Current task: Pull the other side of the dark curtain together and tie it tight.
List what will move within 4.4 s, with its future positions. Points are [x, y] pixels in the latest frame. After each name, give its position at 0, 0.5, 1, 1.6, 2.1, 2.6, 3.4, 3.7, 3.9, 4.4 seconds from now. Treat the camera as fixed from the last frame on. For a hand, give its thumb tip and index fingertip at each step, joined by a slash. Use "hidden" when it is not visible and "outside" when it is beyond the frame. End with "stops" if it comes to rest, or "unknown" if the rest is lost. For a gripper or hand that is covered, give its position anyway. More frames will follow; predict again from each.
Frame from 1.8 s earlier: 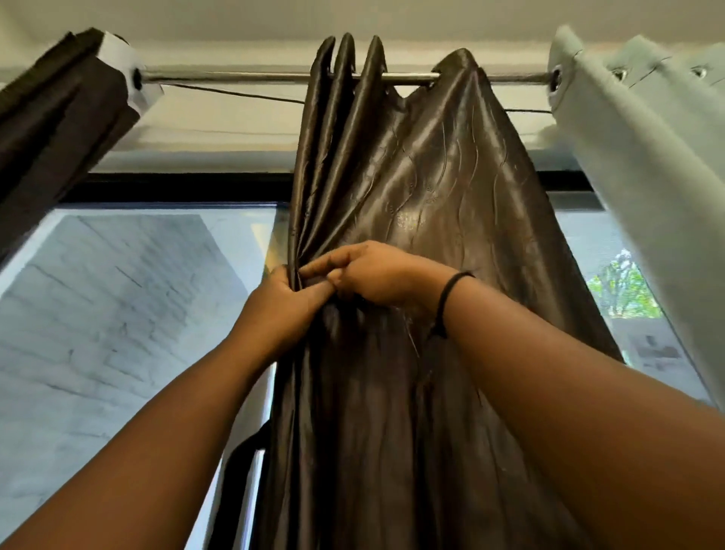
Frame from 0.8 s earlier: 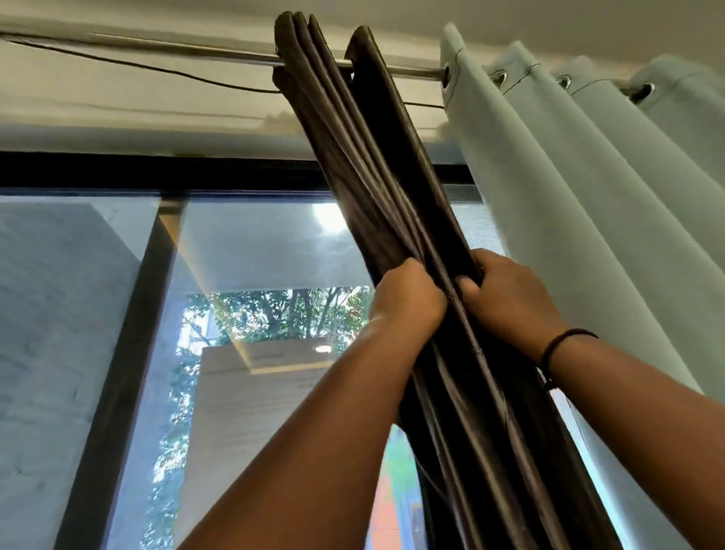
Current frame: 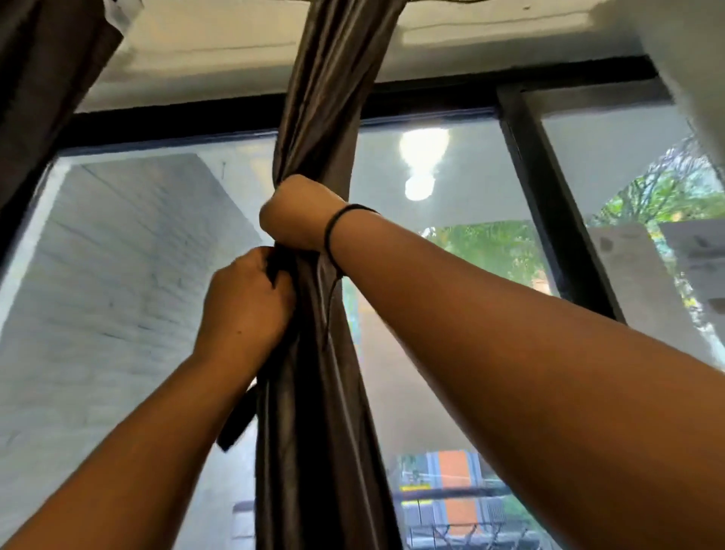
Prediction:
dark brown curtain: [312, 284] [303, 294] [365, 437] [485, 438] hidden [10, 375] [342, 408] [397, 383] [374, 353] [295, 423]
dark brown tie strap: [238, 420] [238, 420] [238, 420] [311, 381] [295, 383] [275, 386] [470, 325] [486, 334] [450, 317] [240, 331]
left hand: [280, 254]/[285, 261] [355, 331]/[358, 317] [343, 459]/[345, 443] [332, 322]/[328, 341] [447, 224]/[395, 334] [291, 333]/[307, 353] [356, 363]/[377, 381] [359, 365]/[394, 388] [364, 364]/[360, 361] [353, 359]/[336, 365]
right hand: [292, 211]/[301, 232] [335, 291]/[344, 280] [404, 451]/[405, 394] [466, 478]/[460, 390] [337, 468]/[360, 371] [343, 292]/[355, 315] [503, 311]/[498, 322] [446, 351]/[462, 347] [425, 291]/[440, 343] [251, 271]/[260, 311]

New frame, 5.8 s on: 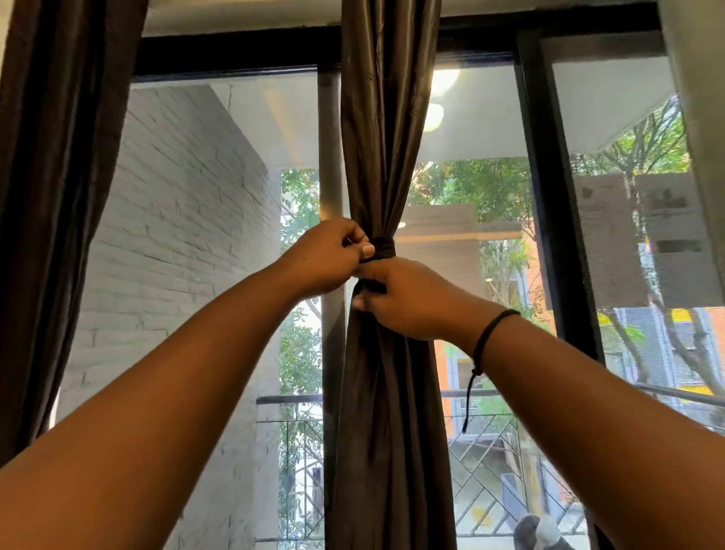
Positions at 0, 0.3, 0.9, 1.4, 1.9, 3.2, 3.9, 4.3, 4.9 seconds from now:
dark brown curtain: [383, 284] [398, 288] stops
dark brown tie strap: [378, 247] [397, 259] [382, 267] [383, 255] [403, 229] [416, 233] [387, 236] [387, 247] [393, 258]
left hand: [372, 242]/[369, 250] [388, 260]/[395, 287] [385, 261]/[387, 281] [373, 239]/[395, 263] [395, 236]/[394, 254] [423, 214]/[409, 221] [401, 208]/[376, 242] [369, 217]/[374, 228] [375, 231]/[379, 246]
right hand: [352, 294]/[345, 278] [403, 222]/[387, 220] [379, 279]/[381, 268] [384, 254]/[377, 254] [389, 213]/[390, 205] [433, 261]/[406, 243] [377, 228]/[391, 234] [386, 250]/[414, 270] [390, 311]/[418, 324]

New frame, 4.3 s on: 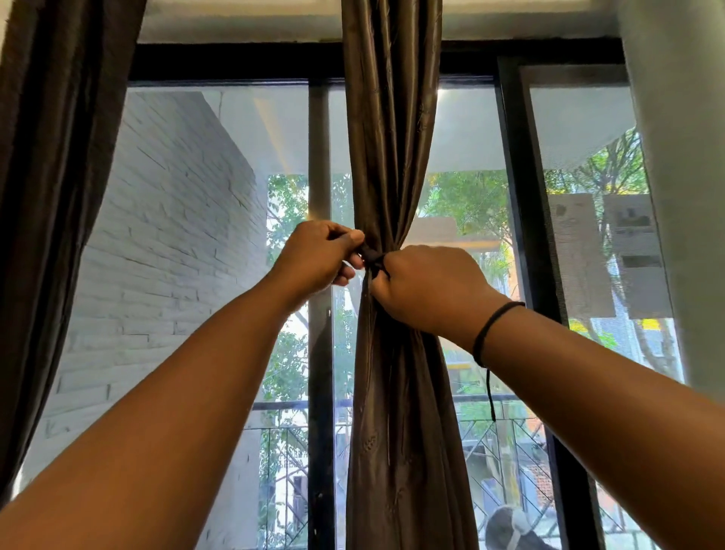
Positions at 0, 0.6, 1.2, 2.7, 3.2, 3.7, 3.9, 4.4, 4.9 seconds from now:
dark brown curtain: [391, 301] [391, 301] [391, 301] [386, 364] [376, 398] [384, 409] [385, 413] [397, 429] [386, 444]
left hand: [358, 232]/[362, 242] [363, 244]/[366, 258] [379, 260]/[381, 276] [362, 346]/[382, 362] [300, 314]/[294, 332] [362, 368]/[369, 377] [351, 374]/[362, 381] [293, 357]/[289, 365] [331, 482]/[338, 485]
right hand: [373, 263]/[399, 283] [377, 321]/[402, 333] [388, 296]/[409, 306] [386, 354]/[382, 370] [449, 323]/[441, 332] [410, 374]/[433, 367] [423, 388]/[416, 406] [501, 353]/[495, 354] [420, 514]/[422, 520]

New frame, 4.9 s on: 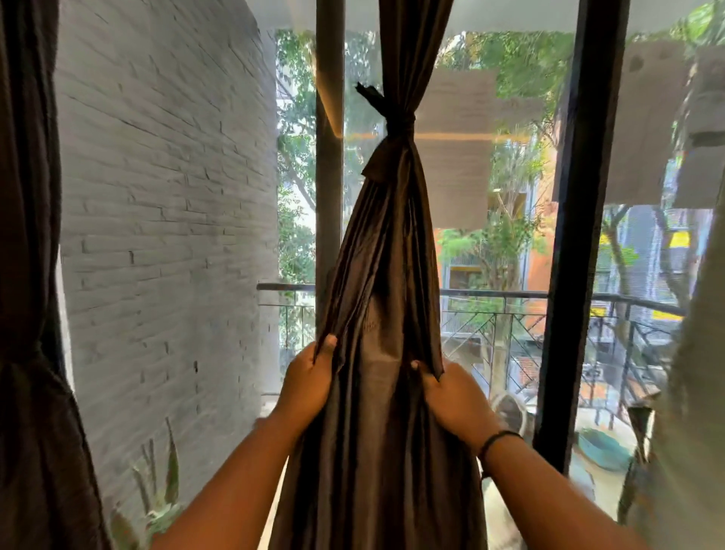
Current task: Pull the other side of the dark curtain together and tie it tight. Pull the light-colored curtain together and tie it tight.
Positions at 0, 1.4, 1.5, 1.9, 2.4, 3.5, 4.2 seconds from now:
dark brown curtain: [387, 306] outside stops
pale green curtain: [691, 397] [691, 397] [691, 397] [691, 397] [691, 397] [695, 475] [686, 302]
left hand: [332, 332]/[339, 336] outside outside outside outside/[713, 533] outside outside/[721, 319]
right hand: [413, 364]/[415, 370] outside outside outside outside outside outside

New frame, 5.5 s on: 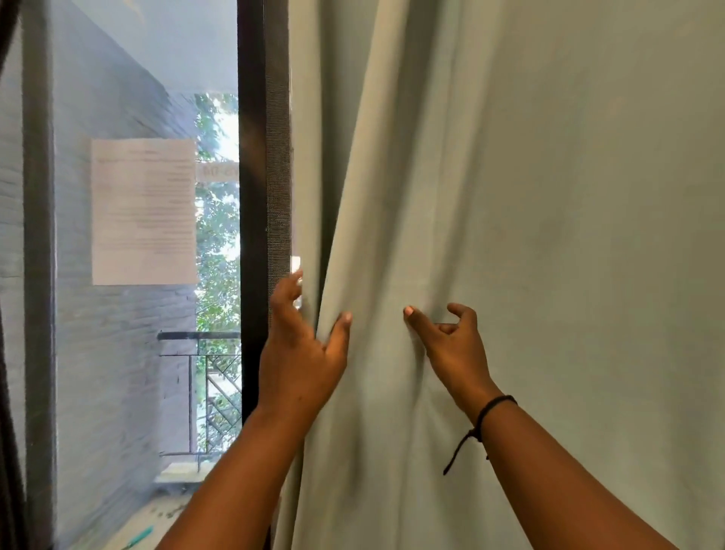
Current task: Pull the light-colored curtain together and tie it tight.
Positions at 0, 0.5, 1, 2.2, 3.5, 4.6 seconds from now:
pale green curtain: [476, 272] [510, 244] [430, 155] [582, 81] [485, 56] [471, 78]
left hand: [349, 316]/[302, 267] [374, 239]/[363, 260] [234, 164]/[205, 138] [490, 87]/[411, 53] [349, 53]/[332, 78] outside
right hand: [410, 307]/[445, 303] [392, 311]/[403, 259] [149, 261]/[160, 264] [552, 128]/[572, 109] [329, 104]/[319, 91] [559, 12]/outside

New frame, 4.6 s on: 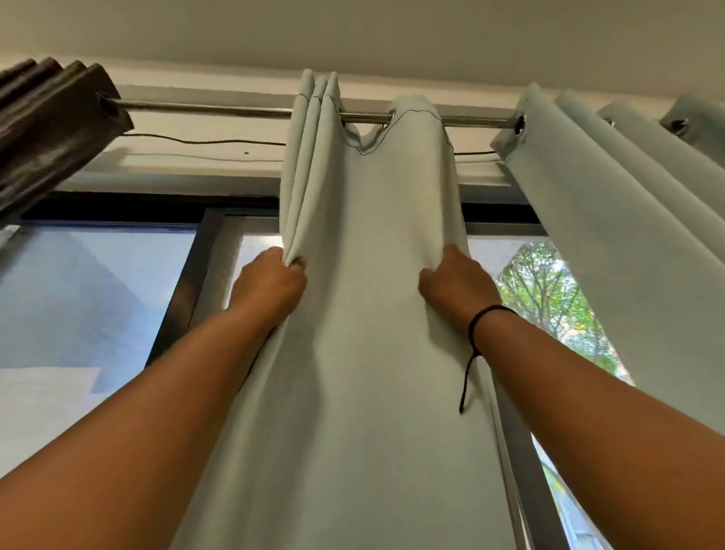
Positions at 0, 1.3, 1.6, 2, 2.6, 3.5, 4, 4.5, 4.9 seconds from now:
pale green curtain: [368, 318] [373, 297] [270, 297] [270, 334] [376, 485] outside outside outside outside
left hand: [302, 255]/[289, 258] [346, 279]/[327, 278] [224, 258]/[216, 251] [250, 303]/[240, 286] [388, 452]/[395, 455] outside outside outside unknown
right hand: [430, 271]/[441, 260] [351, 254]/[345, 245] [239, 238]/[238, 242] [233, 273]/[228, 278] [348, 427]/[352, 441] outside outside outside outside

